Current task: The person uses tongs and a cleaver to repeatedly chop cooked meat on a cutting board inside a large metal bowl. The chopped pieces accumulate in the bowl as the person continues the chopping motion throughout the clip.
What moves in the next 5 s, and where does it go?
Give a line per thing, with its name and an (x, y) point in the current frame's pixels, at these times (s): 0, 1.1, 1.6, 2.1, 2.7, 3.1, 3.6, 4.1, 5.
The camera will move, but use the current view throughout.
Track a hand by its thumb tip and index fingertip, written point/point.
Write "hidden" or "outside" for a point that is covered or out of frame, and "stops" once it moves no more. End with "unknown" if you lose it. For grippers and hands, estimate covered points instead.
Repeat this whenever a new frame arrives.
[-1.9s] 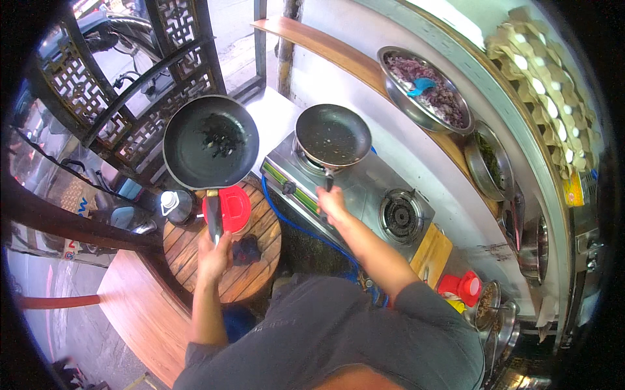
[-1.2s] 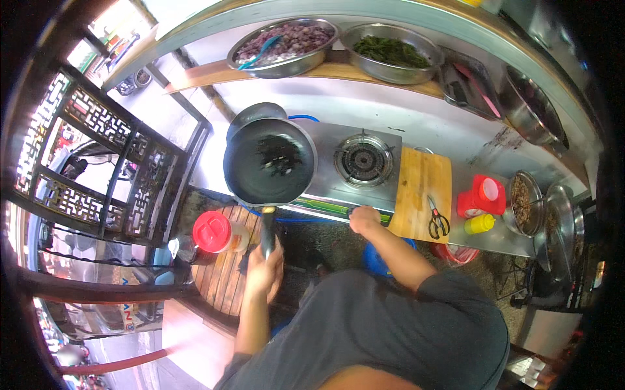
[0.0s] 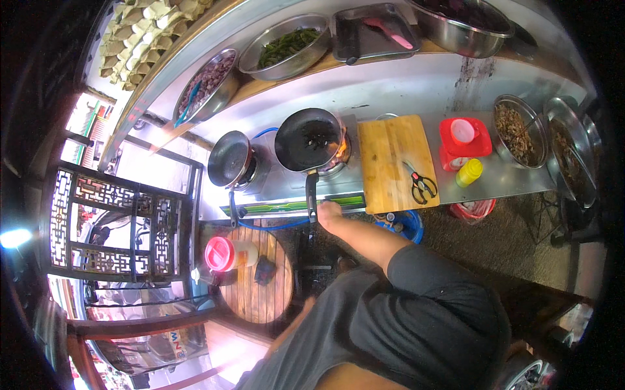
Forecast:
black stove knob: (327, 202) (332, 202) (332, 202) (335, 201) (324, 204) (313, 207) (320, 210) (320, 210) hidden
left hand: (319, 294)/(317, 294) (327, 290)/(326, 290) (327, 224)/(321, 215) (342, 203)/(337, 198) (334, 203)/(324, 198) (326, 201)/(321, 197) (303, 198)/(304, 200) (298, 190)/(313, 192) (475, 265)/(474, 260)
right hand: (320, 212)/(321, 215) (326, 215)/(333, 216) (441, 307)/(443, 313) (434, 312)/(437, 311) (437, 286)/(440, 284) (431, 289)/(433, 292) (420, 294)/(422, 301) (433, 295)/(432, 296) (492, 286)/(488, 287)

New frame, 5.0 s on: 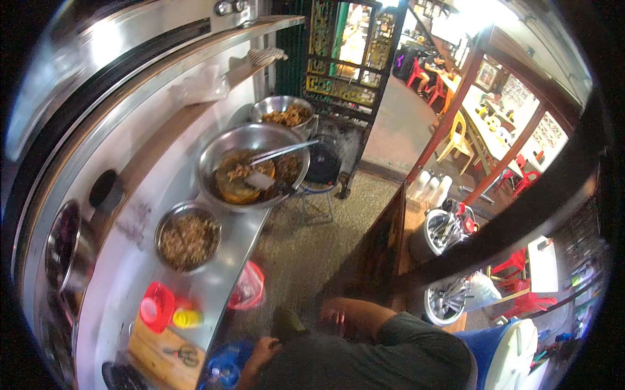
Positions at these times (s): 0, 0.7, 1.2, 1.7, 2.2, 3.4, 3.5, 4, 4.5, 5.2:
cleaver: (262, 181) (262, 181) (253, 200) (244, 180) (241, 184) (245, 181) (243, 181) (248, 175) (233, 202) (239, 179)
metal tongs: (283, 151) (283, 151) (277, 153) (282, 156) (273, 148) (282, 151) (281, 152) (281, 152) (263, 148) (286, 152)
left hand: (278, 344)/(275, 340) (281, 215)/(276, 221) (262, 204)/(253, 209) (257, 191)/(251, 197) (256, 194)/(251, 202) (260, 192)/(255, 199) (259, 194)/(252, 200) (261, 189)/(255, 196) (254, 210)/(252, 216) (256, 192)/(248, 200)
right hand: (320, 318)/(321, 318) (343, 191)/(343, 188) (306, 151)/(304, 149) (307, 152)/(307, 152) (301, 149)/(303, 149) (308, 151)/(309, 152) (308, 152)/(309, 153) (307, 152)/(309, 154) (286, 149)/(288, 150) (310, 150)/(311, 151)

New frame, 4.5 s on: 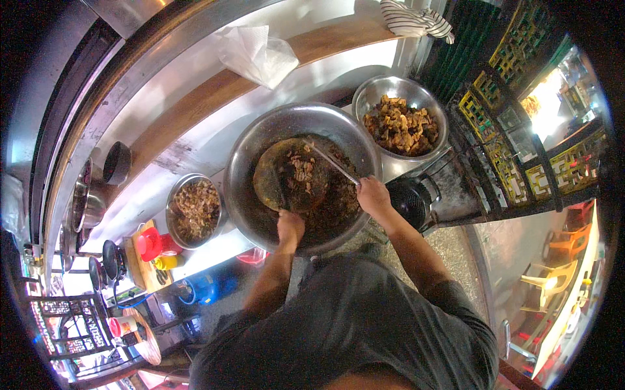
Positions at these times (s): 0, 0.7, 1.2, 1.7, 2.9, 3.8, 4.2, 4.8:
cleaver: (278, 187) (292, 175) (305, 179) (307, 181) (304, 182) (269, 174) (323, 181) (303, 182)
metal tongs: (334, 164) (350, 195) (350, 203) (367, 191) (381, 168) (435, 144) (449, 135) (420, 109)
large piece of cooked meat: hidden hidden hidden hidden hidden hidden (415, 141) (363, 111)
left hand: (290, 213)/(285, 215) (294, 207)/(282, 207) (300, 206)/(289, 209) (302, 210)/(292, 212) (300, 212)/(292, 215) (277, 200)/(269, 202) (316, 214)/(304, 213) (296, 208)/(286, 208)
right hand: (360, 187)/(364, 188) (378, 220)/(382, 219) (382, 229)/(385, 230) (398, 224)/(401, 223) (409, 208)/(414, 211) (461, 157)/(463, 158) (487, 142)/(486, 140) (484, 129)/(487, 123)

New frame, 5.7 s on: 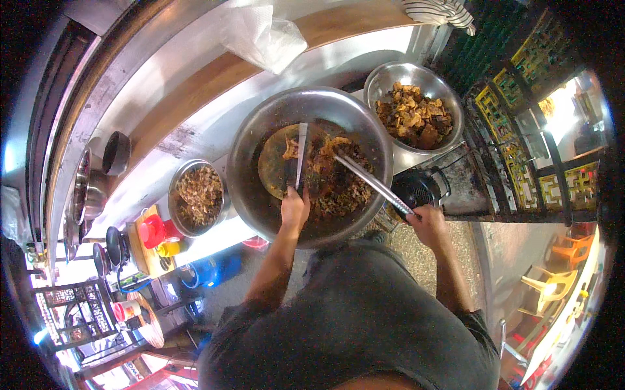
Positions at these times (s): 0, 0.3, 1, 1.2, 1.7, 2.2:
cleaver: (298, 161) (301, 165) (282, 156) (282, 157) (276, 154) (301, 157)
metal tongs: (373, 182) (360, 184) (398, 145) (340, 164) (363, 168) (356, 167)
large piece of cooked meat: (314, 151) (305, 148) (302, 148) (304, 148) (320, 156) (318, 153)
left hand: (303, 190)/(294, 192) (301, 198)/(290, 197) (279, 181)/(272, 185) (284, 181)/(275, 185) (291, 192)/(280, 193) (297, 187)/(285, 183)
right hand: (410, 217)/(416, 218) (391, 213)/(399, 216) (419, 174)/(426, 174) (380, 186)/(386, 186) (405, 199)/(407, 199) (396, 201)/(398, 197)

